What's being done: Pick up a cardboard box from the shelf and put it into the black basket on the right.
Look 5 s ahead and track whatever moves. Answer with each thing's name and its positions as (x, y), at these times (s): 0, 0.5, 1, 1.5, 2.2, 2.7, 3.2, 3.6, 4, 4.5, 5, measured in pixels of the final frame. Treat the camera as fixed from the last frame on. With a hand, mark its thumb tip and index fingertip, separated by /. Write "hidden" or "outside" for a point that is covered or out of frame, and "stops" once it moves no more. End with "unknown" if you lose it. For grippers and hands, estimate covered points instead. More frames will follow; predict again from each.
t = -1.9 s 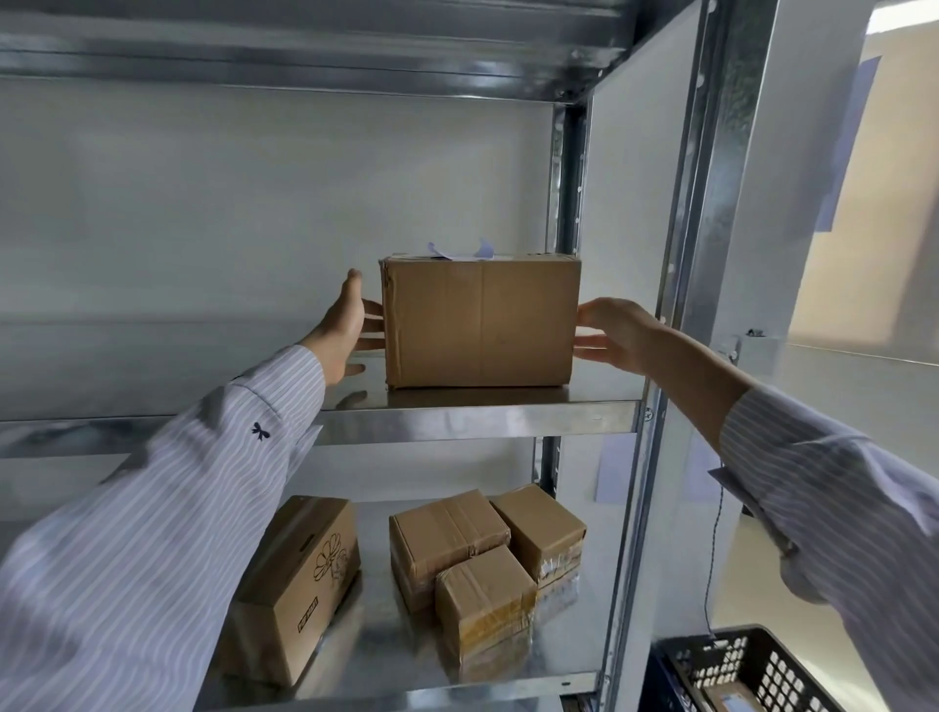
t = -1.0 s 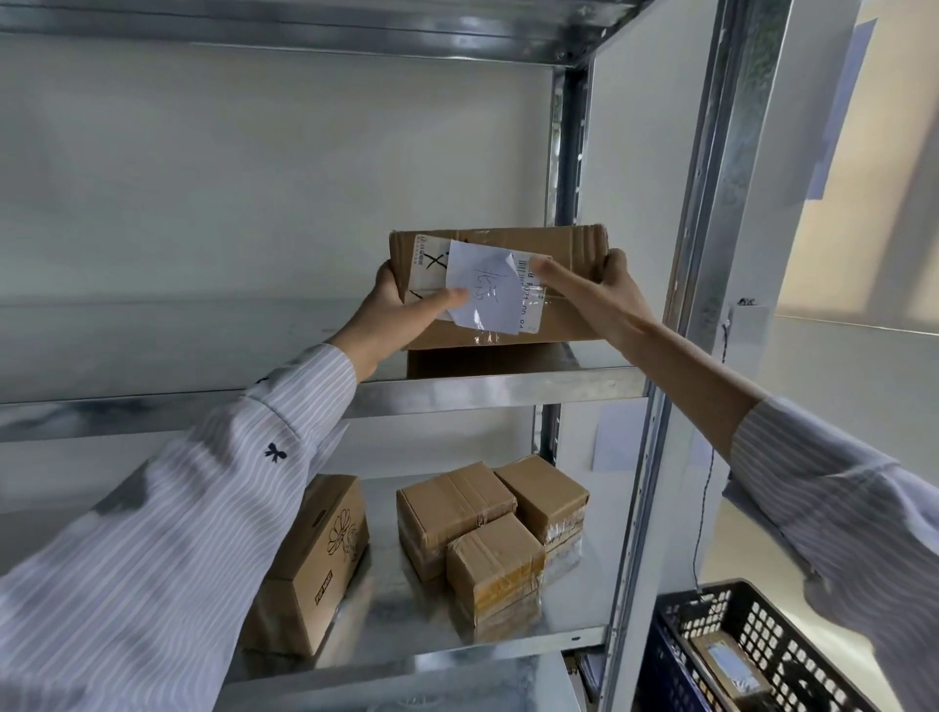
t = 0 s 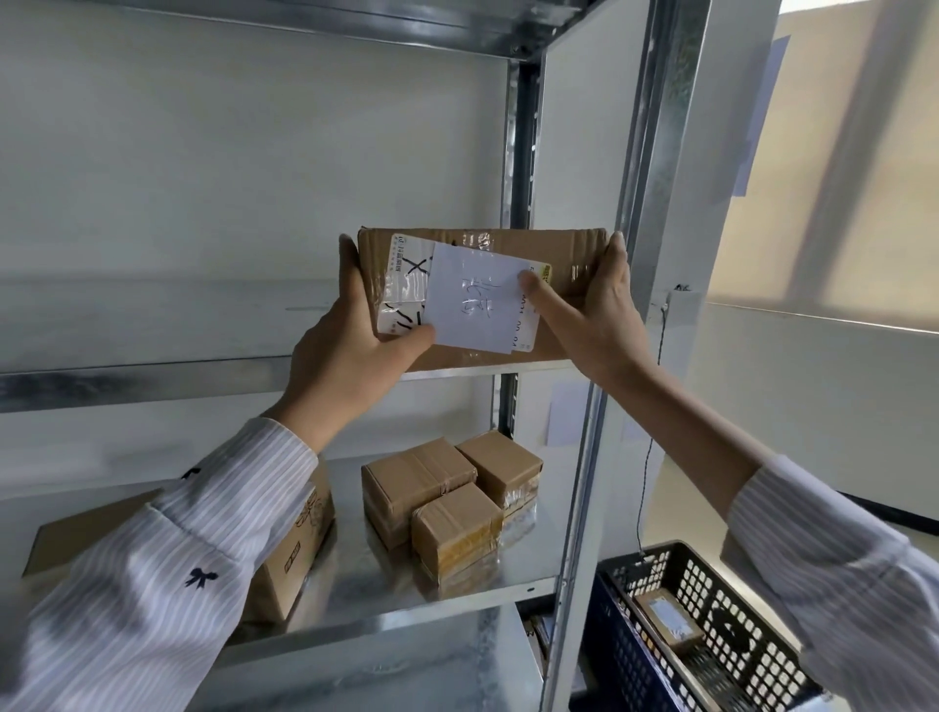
long cardboard box with X-marked label: (483, 297) (696, 466) outside outside (878, 480) (851, 425) (820, 414) (772, 425) (747, 451) (752, 525) (751, 595)
left hand: (434, 318)/(350, 225) (582, 463)/(492, 343) (801, 642)/(786, 526) (839, 581)/(827, 510) (823, 512)/(800, 462) (816, 457)/(788, 424) (786, 449)/(766, 424) (747, 458)/(725, 436) (731, 484)/(711, 462) (729, 549)/(702, 526) (720, 591)/(707, 583)
right hand: (522, 273)/(597, 231) (678, 404)/(738, 319) (890, 571)/(906, 493) (913, 564)/(922, 518) (847, 497)/(856, 496) (813, 430)/(840, 436) (782, 423)/(790, 425) (755, 443)/(760, 437) (740, 469)/(735, 456) (756, 541)/(745, 525) (777, 626)/(781, 617)

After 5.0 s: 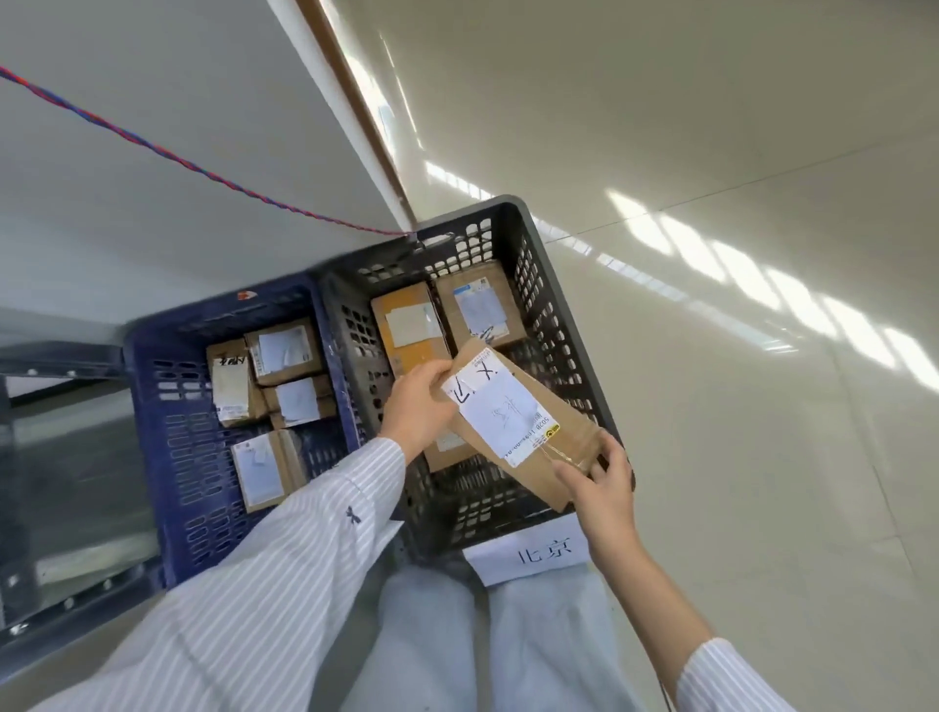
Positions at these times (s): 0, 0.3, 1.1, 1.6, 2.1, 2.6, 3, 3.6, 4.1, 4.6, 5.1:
long cardboard box with X-marked label: (516, 421) (532, 408) (510, 408) (504, 403) (496, 400) (496, 400) (496, 399) (499, 420) stops
left hand: (463, 394)/(457, 362) (493, 384)/(497, 358) (492, 381)/(492, 361) (486, 406)/(485, 371) (474, 435)/(495, 388) (493, 457)/(494, 411) (498, 451)/(493, 406) (423, 368)/(399, 325) (274, 343)/(213, 273) unknown
right hand: (550, 468)/(589, 427) (549, 463)/(584, 431) (526, 439)/(543, 430) (538, 429)/(551, 410) (509, 450)/(501, 400) (511, 457)/(510, 413) (502, 456)/(508, 412) (448, 366)/(458, 308) (284, 311)/(273, 196) unknown

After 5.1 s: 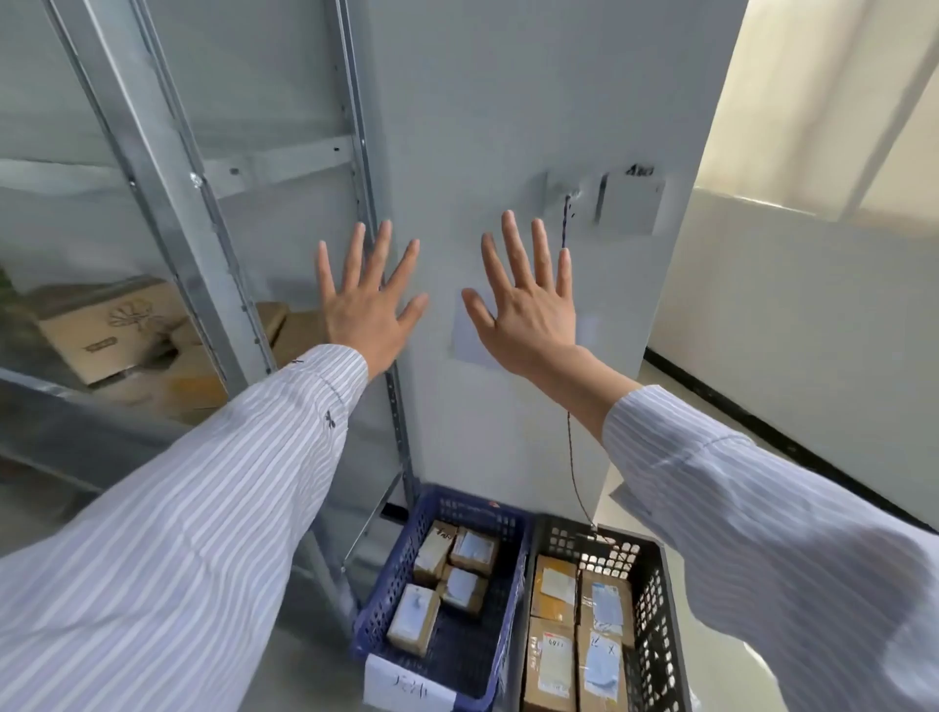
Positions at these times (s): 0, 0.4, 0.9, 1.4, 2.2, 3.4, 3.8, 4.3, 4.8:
left hand: (424, 288)/(411, 231) (293, 183)/(264, 103) outside outside outside outside outside outside outside
right hand: (469, 285)/(490, 226) (340, 171)/(356, 101) (34, 124)/(43, 39) outside outside outside outside outside outside

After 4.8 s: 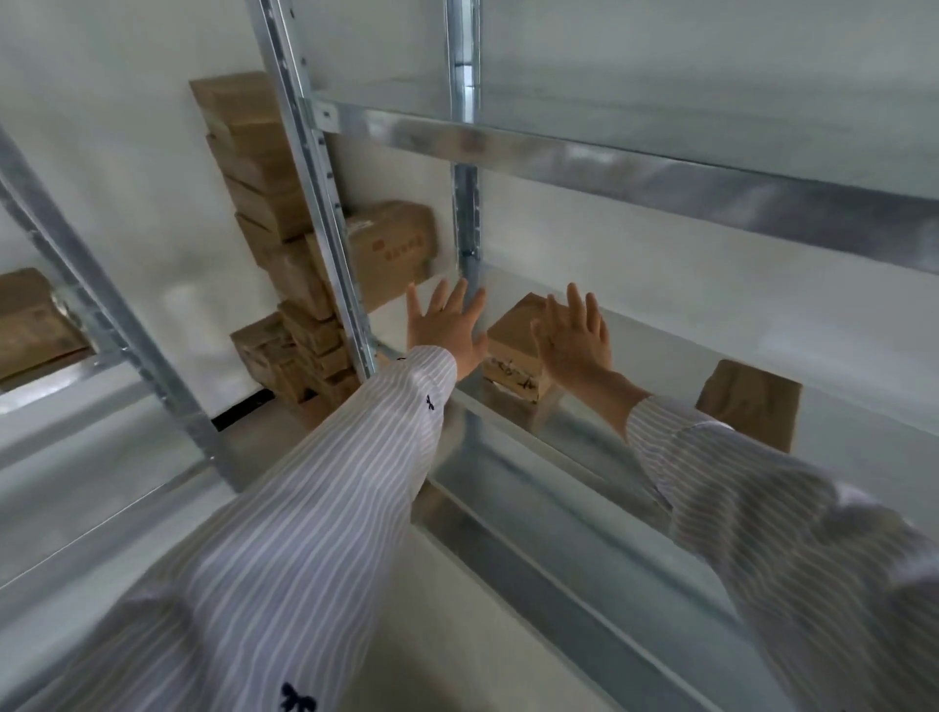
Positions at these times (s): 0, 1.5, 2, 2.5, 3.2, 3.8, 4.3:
small cardboard box with cream note label: (522, 345) (558, 331) (559, 354) (564, 343) (579, 354) (626, 398) (821, 583)
left hand: (490, 326)/(485, 281) (519, 264)/(532, 310) (510, 284)/(530, 322) (521, 285)/(534, 316) (533, 345)/(549, 321) (574, 398)/(598, 365) (726, 561)/(791, 534)
right hand: (535, 322)/(550, 291) (616, 313)/(587, 332) (617, 336)/(600, 350) (604, 341)/(585, 358) (595, 381)/(609, 379) (618, 433)/(661, 415) (816, 651)/(935, 655)

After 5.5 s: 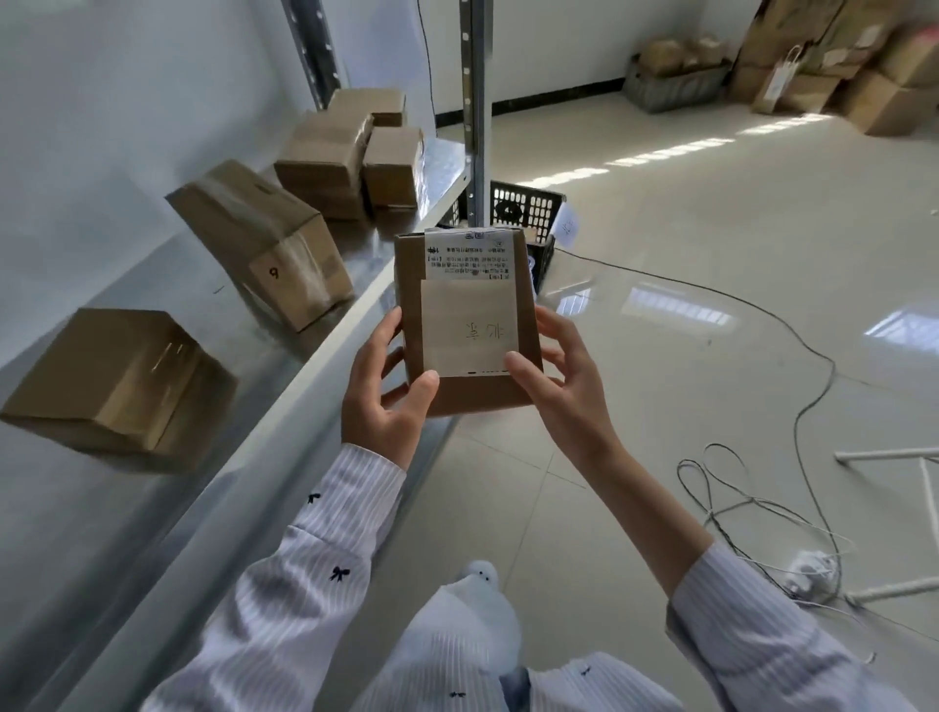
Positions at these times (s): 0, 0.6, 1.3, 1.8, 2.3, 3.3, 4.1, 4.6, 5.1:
small cardboard box with cream note label: (468, 320) (578, 174) (718, 85) (680, 55) (653, 30) outside outside (545, 14) (522, 80)
left hand: (438, 367)/(398, 304) (545, 209)/(526, 172) (689, 116)/(667, 94) (652, 66)/(641, 56) (630, 13)/(625, 34) outside outside (530, 30)/(516, 42) (524, 101)/(507, 110)
right hand: (506, 352)/(520, 310) (601, 210)/(612, 189) (728, 121)/(731, 107) (708, 70)/(700, 83) (680, 25)/(658, 44) outside/(655, 33) outside (549, 20)/(545, 32) (529, 91)/(530, 91)

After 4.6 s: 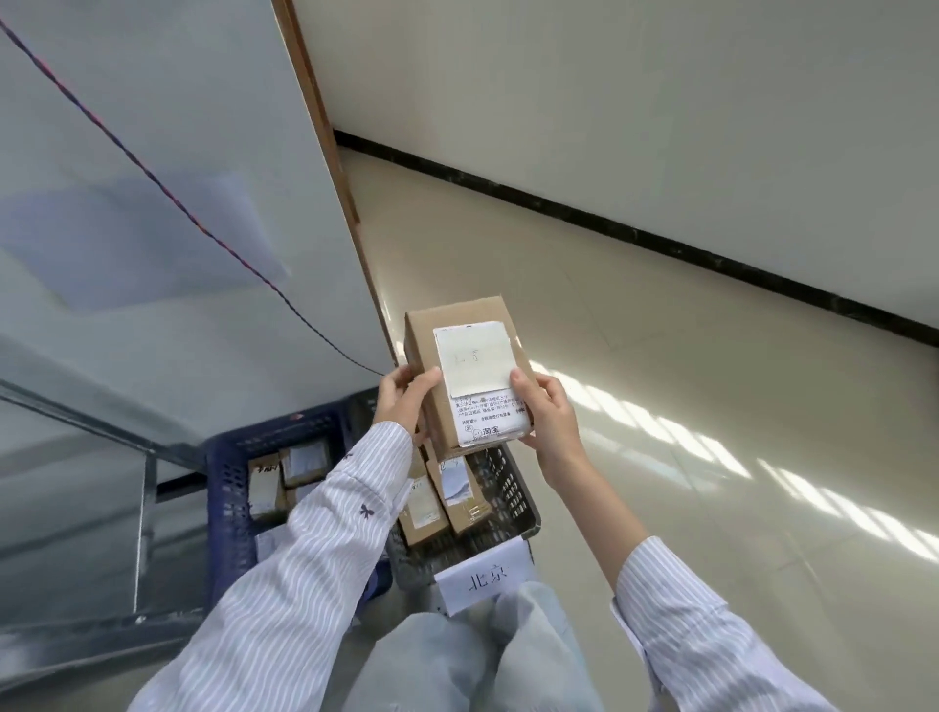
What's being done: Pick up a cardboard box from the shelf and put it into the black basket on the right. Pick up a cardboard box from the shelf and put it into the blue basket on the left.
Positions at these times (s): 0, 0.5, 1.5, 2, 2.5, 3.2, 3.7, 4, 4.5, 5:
small cardboard box with cream note label: (471, 376) (469, 405) (403, 431) (395, 441) stops
left hand: (435, 371)/(415, 363) (452, 424)/(430, 405) (395, 445)/(386, 428) (389, 456)/(376, 442) (387, 457)/(374, 441) (388, 451)/(388, 426) (384, 439)/(378, 415) (369, 414)/(359, 391) (363, 399)/(349, 373) (314, 391)/(285, 356)
right hand: (509, 375)/(514, 377) (495, 402)/(503, 402) (420, 437)/(420, 423) (412, 445)/(409, 430) (411, 448)/(410, 425) (407, 448)/(393, 430) (397, 433)/(394, 413) (390, 407)/(392, 384) (383, 380)/(384, 348) (357, 367)/(350, 316)

